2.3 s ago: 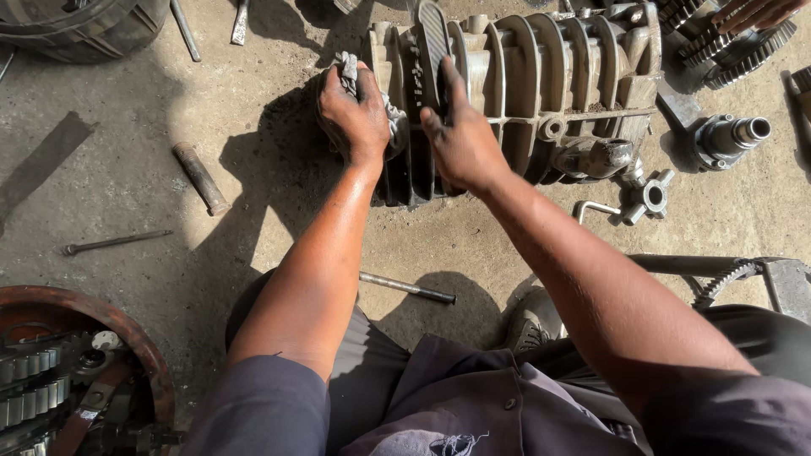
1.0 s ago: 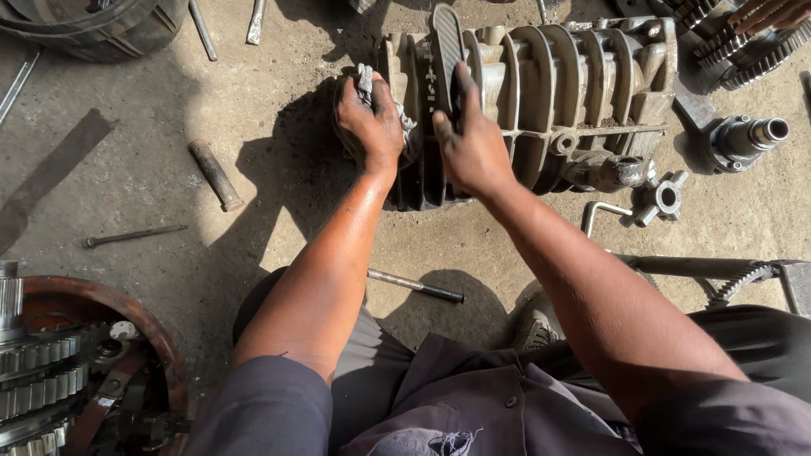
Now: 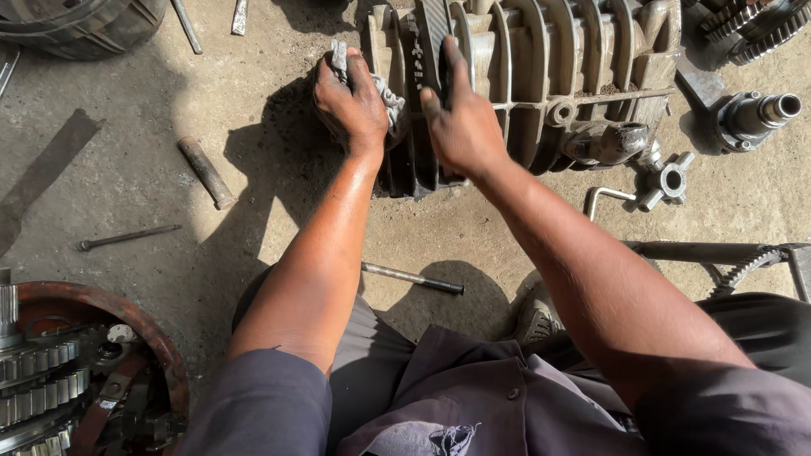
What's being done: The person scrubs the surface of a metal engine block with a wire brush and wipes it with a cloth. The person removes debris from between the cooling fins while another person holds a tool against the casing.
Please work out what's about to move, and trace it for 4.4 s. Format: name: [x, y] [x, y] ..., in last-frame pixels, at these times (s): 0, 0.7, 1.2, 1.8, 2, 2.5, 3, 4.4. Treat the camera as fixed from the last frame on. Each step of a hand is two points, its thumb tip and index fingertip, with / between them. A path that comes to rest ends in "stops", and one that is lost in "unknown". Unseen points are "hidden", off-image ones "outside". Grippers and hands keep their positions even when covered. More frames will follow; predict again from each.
wire brush: [435, 48] [416, 22] [417, 11] [417, 21] [430, 139] [432, 130] [428, 123] [437, 156]
grey cloth rag: [373, 86] [360, 81] [351, 81] [355, 73] [363, 85] stops
left hand: [351, 50]/[353, 56] [342, 60]/[334, 54] [338, 62]/[336, 64] [340, 60]/[339, 63] [339, 60]/[335, 63] [338, 61]/[338, 69] [341, 66]/[338, 69] [340, 66]/[330, 74]
right hand: [423, 104]/[459, 50] [434, 87]/[439, 9] [453, 73]/[439, 4] [432, 99]/[443, 25] [425, 190]/[456, 120] [424, 169]/[451, 111] [419, 164]/[446, 105] [436, 191]/[458, 140]

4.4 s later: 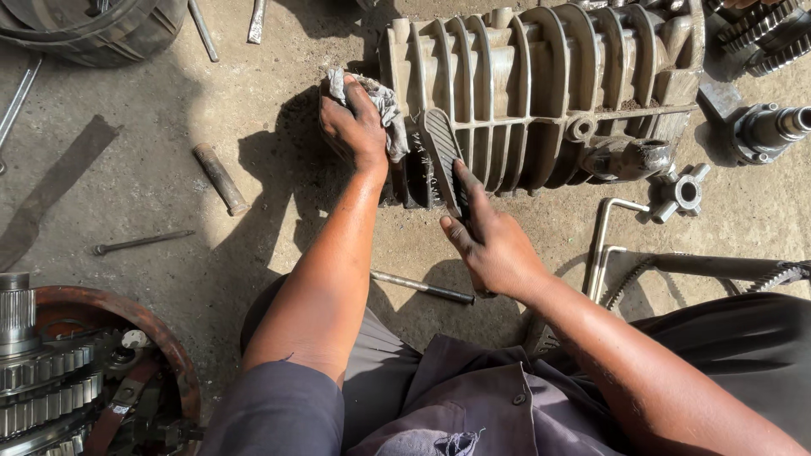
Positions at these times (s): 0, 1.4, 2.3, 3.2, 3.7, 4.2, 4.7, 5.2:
wire brush: [445, 165] [446, 107] [415, 97] [407, 88] [405, 89] [407, 96] [400, 83] [404, 94]
grey cloth rag: [376, 99] [373, 99] [372, 97] [369, 97] [369, 98] [350, 101] stops
left hand: [350, 78]/[341, 85] [349, 76]/[344, 85] [346, 74]/[350, 92] [353, 82]/[353, 101] [347, 87]/[342, 102] [324, 111]/[328, 101] [314, 119]/[329, 108] [322, 103]/[330, 112]
right hand: [444, 199]/[466, 149] [489, 170]/[464, 101] [438, 166]/[435, 90] [426, 168]/[434, 92] [438, 161]/[424, 86] [432, 178]/[427, 97] [442, 155]/[420, 85] [439, 171]/[425, 96]

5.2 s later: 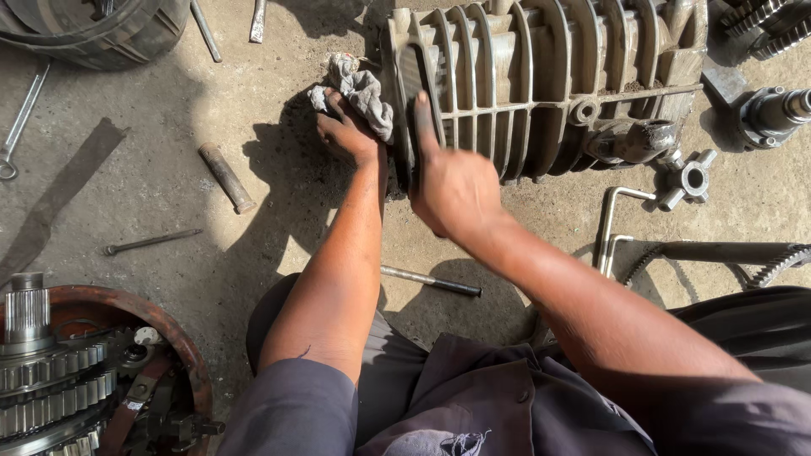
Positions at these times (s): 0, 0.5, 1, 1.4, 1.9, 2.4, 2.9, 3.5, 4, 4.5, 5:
wire brush: [414, 91] [423, 55] [414, 46] [426, 101] [426, 65] [417, 37] [408, 24] [429, 127] [430, 129] [430, 124] [428, 118]
grey cloth rag: [359, 94] [357, 91] [366, 89] [371, 115] [373, 104] [367, 96] [361, 97] [372, 98] [371, 96] stops
left hand: [330, 100]/[337, 108] [340, 95]/[341, 104] [372, 90]/[345, 82] [355, 108]/[335, 119] [355, 99]/[336, 111] [355, 97]/[336, 109] [348, 104]/[334, 108] [352, 88]/[333, 101] stops
right hand: [447, 168]/[435, 93] [451, 140]/[445, 62] [410, 133]/[434, 46] [429, 187]/[451, 105] [439, 150]/[447, 72] [449, 118]/[439, 46] [420, 109]/[440, 47] [456, 193]/[449, 119] [449, 196]/[446, 118] [458, 195]/[447, 119] [452, 198]/[447, 114]

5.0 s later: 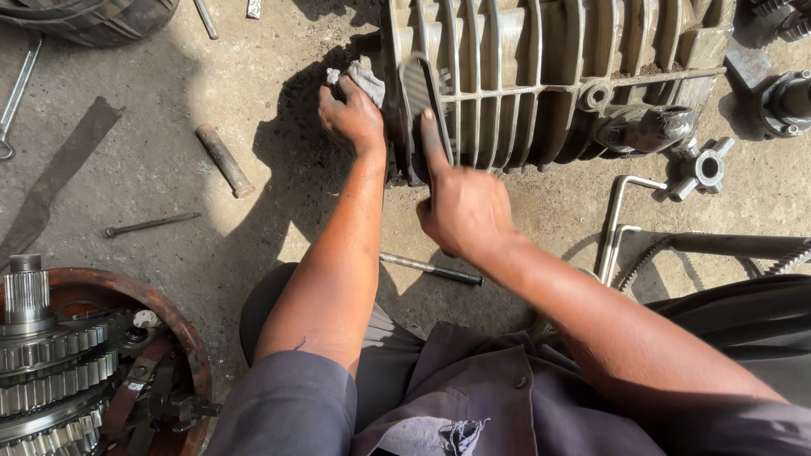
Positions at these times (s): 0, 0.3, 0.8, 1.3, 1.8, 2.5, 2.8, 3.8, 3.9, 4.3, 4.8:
wire brush: [422, 105] [415, 75] [417, 130] [423, 118] [416, 122] [382, 6] [411, 127] [424, 45] [427, 45] outside [396, 22]
grey cloth rag: [364, 80] [356, 79] [363, 79] [367, 80] [362, 76] [346, 71] [356, 84] [367, 84] [367, 87] [359, 86] [357, 86]
right hand: [448, 188]/[442, 102] [445, 179]/[444, 79] [422, 204]/[441, 120] [427, 174]/[440, 107] [416, 161]/[431, 110] [377, 39]/outside [412, 162]/[431, 110] [475, 110]/[459, 17] [493, 96]/[471, 31] [460, 43]/[471, 62] [453, 92]/[436, 65]

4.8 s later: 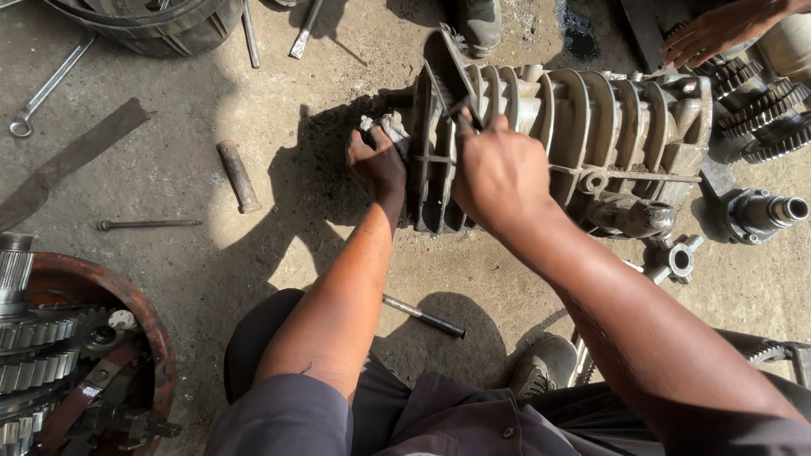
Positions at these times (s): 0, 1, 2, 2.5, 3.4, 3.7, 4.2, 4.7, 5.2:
wire brush: [452, 84] [450, 156] [469, 118] [445, 114] [425, 118] [441, 64] [432, 89] [426, 143] [422, 159]
grey cloth rag: [392, 129] [398, 135] [394, 137] [382, 136] [366, 134] [363, 133] [358, 131] [375, 132] [375, 135]
left hand: [374, 123]/[361, 130] [380, 131]/[371, 134] [378, 130]/[360, 135] [363, 129]/[365, 137] [349, 129]/[354, 138] [350, 132]/[353, 140] [353, 128]/[342, 133] [358, 123]/[355, 129] [357, 125]/[361, 134]
right hand: [494, 155]/[479, 128] [507, 237]/[470, 187] [489, 222]/[507, 135] [440, 201]/[460, 194] [383, 207]/[403, 211] [398, 157]/[422, 157] [373, 180]/[391, 182] [360, 231]/[376, 231] [354, 239]/[371, 243]

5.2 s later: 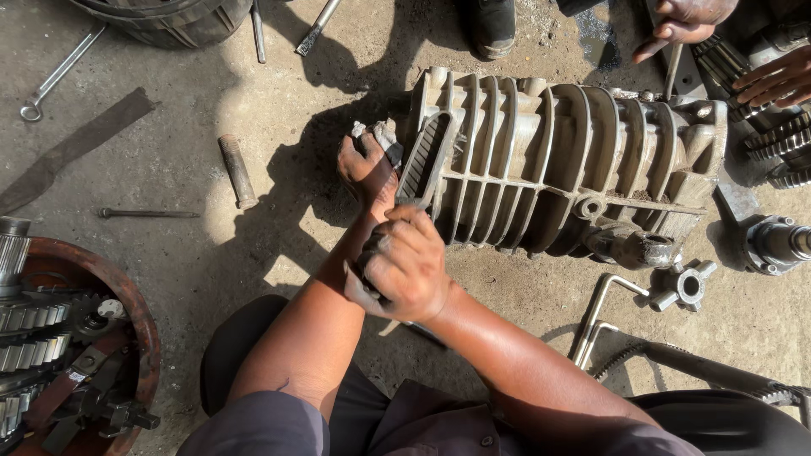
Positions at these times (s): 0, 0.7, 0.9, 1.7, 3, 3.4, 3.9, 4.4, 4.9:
wire brush: [423, 165] [423, 136] [435, 97] [422, 142] [434, 128] [435, 136] [441, 187] [454, 142] [469, 110]
grey cloth rag: [384, 138] [380, 129] [369, 125] [383, 131] [382, 131] [379, 129] [383, 132] stops
left hand: [367, 127]/[370, 136] [366, 127]/[366, 133] [370, 129]/[370, 133] [368, 130]/[372, 136] [361, 123]/[356, 126] [362, 124]/[353, 126] stops
right hand: [352, 239]/[368, 243] [350, 217]/[371, 215] [364, 193]/[384, 195] [355, 221]/[379, 224] [426, 227]/[435, 228] [417, 240]/[433, 233] [373, 277]/[392, 278] [407, 217]/[422, 218] [448, 193]/[461, 197]

